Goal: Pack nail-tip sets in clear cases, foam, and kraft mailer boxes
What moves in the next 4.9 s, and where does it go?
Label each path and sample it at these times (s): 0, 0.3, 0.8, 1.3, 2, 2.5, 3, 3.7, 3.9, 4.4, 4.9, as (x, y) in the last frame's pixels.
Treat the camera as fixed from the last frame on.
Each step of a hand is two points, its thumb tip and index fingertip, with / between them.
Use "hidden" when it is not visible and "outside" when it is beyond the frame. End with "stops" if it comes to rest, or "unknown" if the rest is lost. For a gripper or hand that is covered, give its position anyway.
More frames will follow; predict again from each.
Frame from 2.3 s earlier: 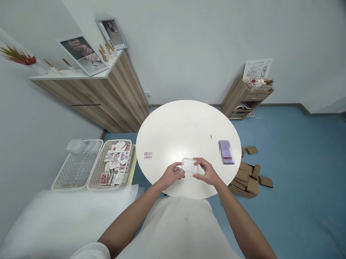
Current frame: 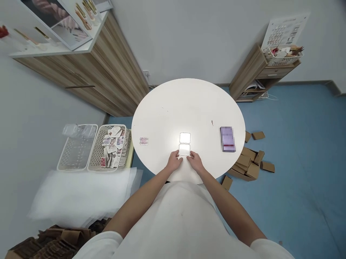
clear plastic hinged case: (185, 145) (185, 144) (185, 144) (185, 143) (185, 143) (185, 143) (185, 143) (185, 143) (185, 143) (182, 148) (174, 157)
card of pink-purple nail tips: (144, 140) (144, 140) (144, 140) (144, 140) (145, 142) (150, 144) (182, 150) (184, 148) (184, 148) (181, 154) (174, 163)
left hand: (182, 159)/(180, 151) (182, 157)/(179, 150) (180, 158)/(178, 151) (150, 155)/(152, 151) (143, 147)/(142, 138) (147, 150)/(147, 139) (178, 157)/(179, 146) (180, 155)/(181, 143) (180, 156)/(178, 145) (178, 155)/(175, 152) (167, 163)/(167, 160)
right hand: (188, 157)/(188, 153) (188, 158)/(188, 151) (187, 161)/(191, 149) (168, 156)/(169, 144) (149, 146)/(151, 137) (155, 150)/(156, 137) (186, 158)/(187, 146) (188, 156)/(188, 144) (187, 156)/(191, 144) (186, 158)/(188, 149) (181, 162)/(184, 152)

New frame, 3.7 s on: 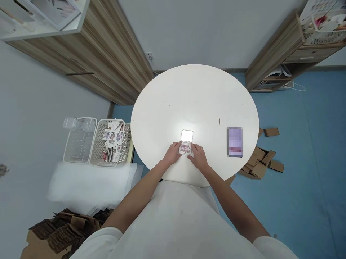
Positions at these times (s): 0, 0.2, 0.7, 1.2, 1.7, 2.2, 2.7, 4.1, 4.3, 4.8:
clear plastic hinged case: (187, 142) (186, 144) (183, 149) (172, 162) (170, 175) (167, 177) (175, 176) (168, 160) (154, 153) (139, 138)
card of pink-purple nail tips: (185, 148) (186, 149) (182, 155) (172, 169) (168, 180) (166, 179) (175, 177) (168, 160) (154, 153) (139, 138)
left hand: (181, 155)/(183, 142) (181, 156)/(179, 144) (178, 156)/(176, 152) (164, 168)/(165, 163) (159, 178)/(164, 167) (159, 179)/(165, 171) (168, 182)/(175, 171) (166, 169)/(163, 158) (152, 161)/(150, 151) (139, 144)/(137, 137)
right hand: (189, 156)/(190, 144) (188, 157)/(193, 144) (187, 161)/(189, 150) (180, 169)/(184, 157) (177, 174)/(178, 166) (175, 186)/(179, 175) (182, 184)/(188, 170) (174, 166)/(177, 157) (160, 159)/(164, 150) (142, 145)/(147, 136)

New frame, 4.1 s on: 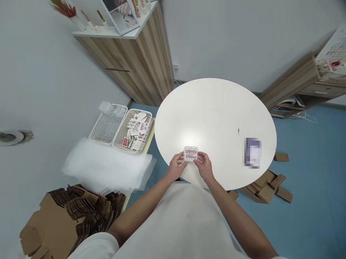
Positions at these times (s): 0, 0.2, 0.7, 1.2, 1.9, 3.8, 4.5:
clear plastic hinged case: (190, 154) (177, 146) (162, 132) (164, 130) stops
card of pink-purple nail tips: (190, 154) (177, 146) (162, 131) (164, 129) stops
white foam wrapping sheet: (109, 168) (109, 168) (109, 168) (109, 168) (109, 168) (106, 166) (102, 167)
left hand: (187, 162)/(185, 152) (174, 152)/(171, 144) (161, 136)/(159, 130) (161, 135)/(160, 128) (160, 140)/(156, 132) unknown
right hand: (195, 160)/(198, 154) (181, 152)/(185, 145) (164, 138)/(169, 131) (164, 136)/(170, 130) (165, 140)/(173, 132) (119, 178)/(111, 171) (103, 167)/(103, 165)

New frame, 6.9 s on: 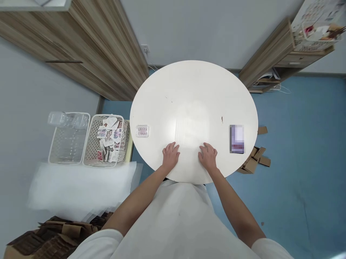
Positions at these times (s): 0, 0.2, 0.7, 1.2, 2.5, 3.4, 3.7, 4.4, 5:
clear plastic hinged case: (142, 131) (142, 131) (143, 131) (171, 146) (191, 160) (191, 160) (191, 160) (187, 162) hidden
card of pink-purple nail tips: (142, 131) (142, 131) (143, 131) (172, 146) hidden hidden hidden hidden hidden
white foam wrapping sheet: (190, 142) (190, 142) (190, 142) (190, 142) (191, 144) (191, 146) (191, 143) (191, 143) (186, 151)
left hand: (179, 153)/(182, 147) (172, 152)/(172, 144) (139, 139)/(139, 132) (165, 154)/(168, 146) (184, 176)/(184, 166) (176, 158)/(175, 158) (174, 156)/(174, 156) (182, 168)/(187, 160) (182, 175)/(183, 171)
right hand: (202, 153)/(200, 148) (193, 152)/(192, 145) (142, 145)/(147, 133) (175, 158)/(177, 147) (194, 169)/(191, 169) (202, 165)/(200, 167) (202, 161)/(200, 162) (190, 168)/(191, 160) (191, 177)/(189, 171)

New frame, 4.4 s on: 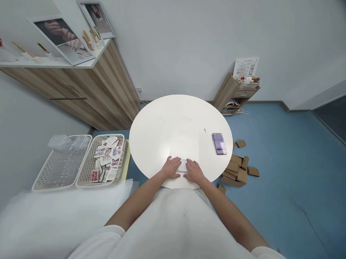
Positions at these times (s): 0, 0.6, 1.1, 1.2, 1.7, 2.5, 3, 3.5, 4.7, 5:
white foam wrapping sheet: (183, 153) (178, 162) (181, 163) (181, 162) (180, 164) (180, 168) (179, 165) (180, 163) (178, 163) (176, 162)
left hand: (178, 175)/(182, 165) (179, 179)/(180, 177) (172, 170)/(172, 171) (172, 170)/(171, 171) (169, 171)/(166, 175) (177, 181)/(179, 170) (172, 170)/(171, 171) (168, 166)/(166, 169) (173, 166)/(173, 167) (167, 162)/(164, 167)
right hand: (186, 174)/(185, 166) (188, 180)/(185, 176) (191, 167)/(190, 166) (192, 166)/(190, 165) (192, 165)/(190, 165) (185, 180)/(184, 172) (187, 169)/(186, 168) (193, 166)/(195, 167) (186, 166)/(185, 165) (189, 160)/(189, 161)

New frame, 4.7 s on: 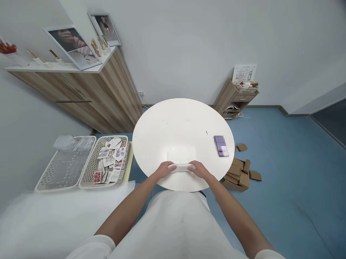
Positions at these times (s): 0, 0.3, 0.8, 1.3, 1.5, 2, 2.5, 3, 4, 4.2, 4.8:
white foam wrapping sheet: (182, 163) (180, 163) (183, 162) (183, 164) (184, 166) (181, 166) (176, 166) (180, 167) (181, 165) (181, 165) (179, 172)
left hand: (176, 167)/(176, 167) (170, 163)/(167, 168) (180, 169)/(182, 164) (180, 176)/(184, 169) (183, 179)/(186, 171) (181, 182)/(186, 174) (172, 174)/(165, 167) (177, 173)/(178, 173) (179, 177)/(182, 168) (180, 176)/(182, 166) (181, 181)/(180, 171)
right hand: (189, 167)/(188, 166) (192, 161)/(191, 163) (193, 163)/(199, 157) (193, 169)/(195, 167) (194, 169)/(195, 170) (188, 172)/(187, 164) (182, 178)/(181, 165) (181, 178)/(179, 166) (182, 180)/(179, 165) (182, 179)/(178, 165) (182, 178)/(183, 177)

